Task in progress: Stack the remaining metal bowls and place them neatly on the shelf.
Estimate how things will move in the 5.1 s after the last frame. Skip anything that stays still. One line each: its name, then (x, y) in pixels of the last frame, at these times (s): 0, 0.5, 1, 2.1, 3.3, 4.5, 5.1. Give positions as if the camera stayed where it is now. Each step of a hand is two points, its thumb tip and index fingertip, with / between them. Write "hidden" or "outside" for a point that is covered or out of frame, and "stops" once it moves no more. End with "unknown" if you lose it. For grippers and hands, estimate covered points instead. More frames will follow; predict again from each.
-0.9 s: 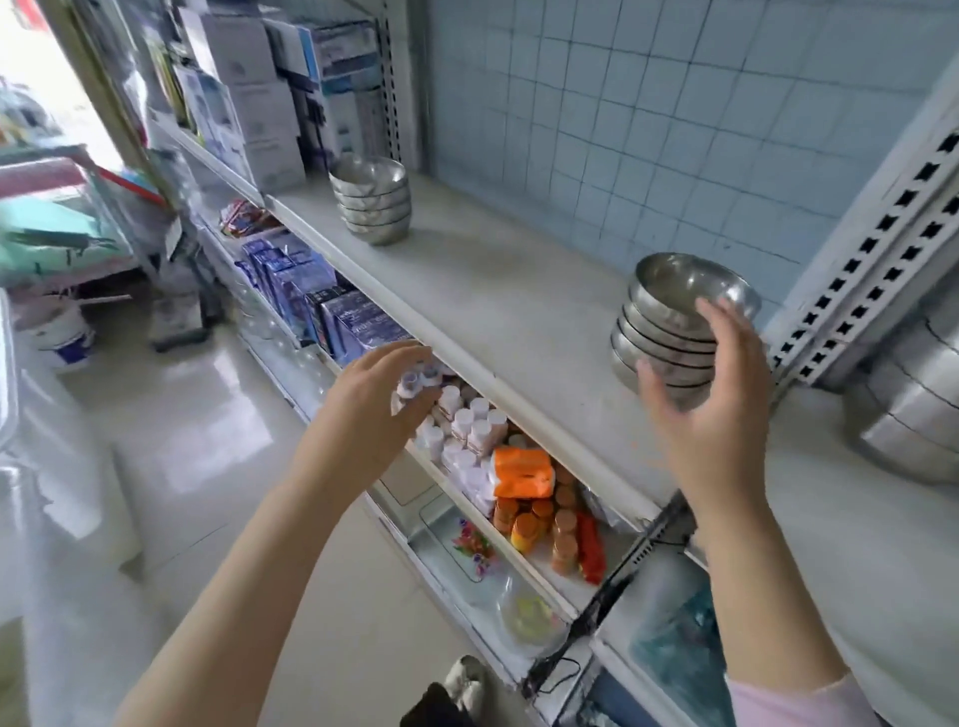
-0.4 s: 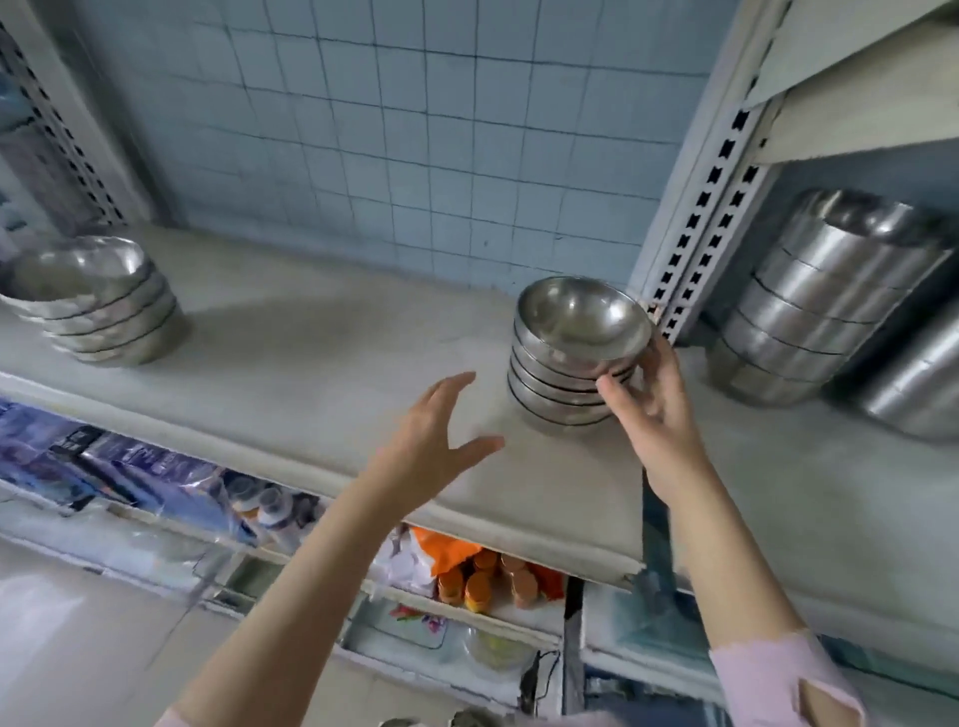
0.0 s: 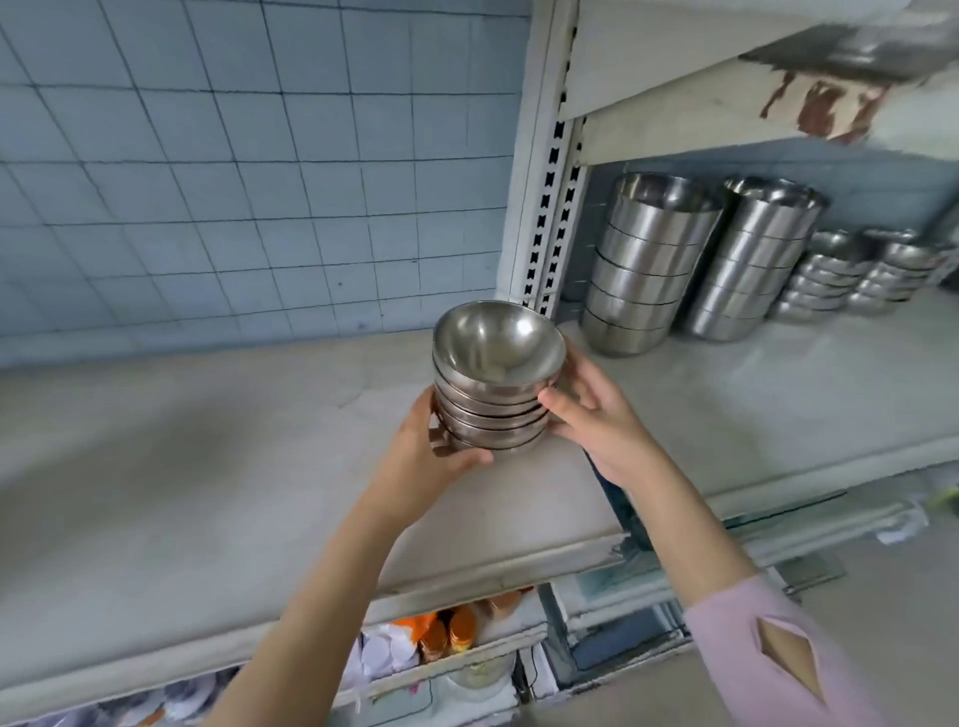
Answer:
stack of small steel bowls: (496, 375) (720, 396) outside outside (958, 259) stops
left hand: (490, 459)/(461, 400) (681, 487)/(660, 385) outside outside/(955, 307) outside/(947, 287) outside/(479, 716) outside
right hand: (538, 397)/(545, 334) (795, 440)/(810, 368) outside outside outside (608, 473)/(559, 431) outside

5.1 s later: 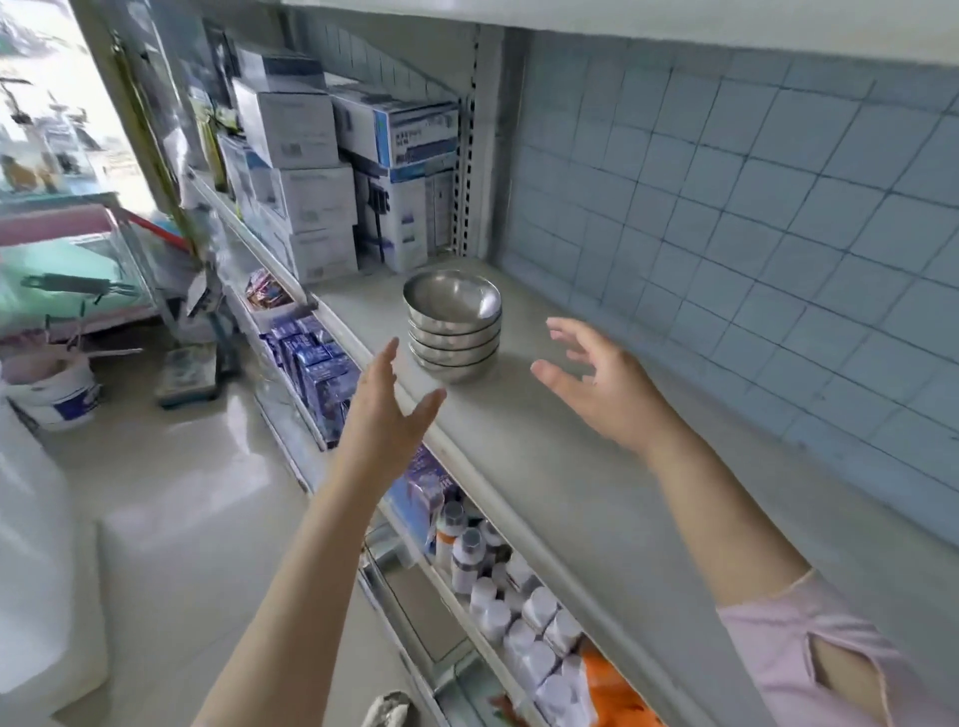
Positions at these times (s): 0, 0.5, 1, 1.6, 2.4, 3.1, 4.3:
stack of small steel bowls: (453, 322) (447, 313) (445, 312) (552, 335) hidden hidden hidden
left hand: (444, 392)/(395, 336) (441, 360)/(434, 297) (431, 352)/(434, 295) (518, 382)/(539, 319) unknown
right hand: (535, 366)/(545, 323) (452, 326)/(493, 287) (454, 321)/(499, 287) (561, 360)/(623, 311) unknown

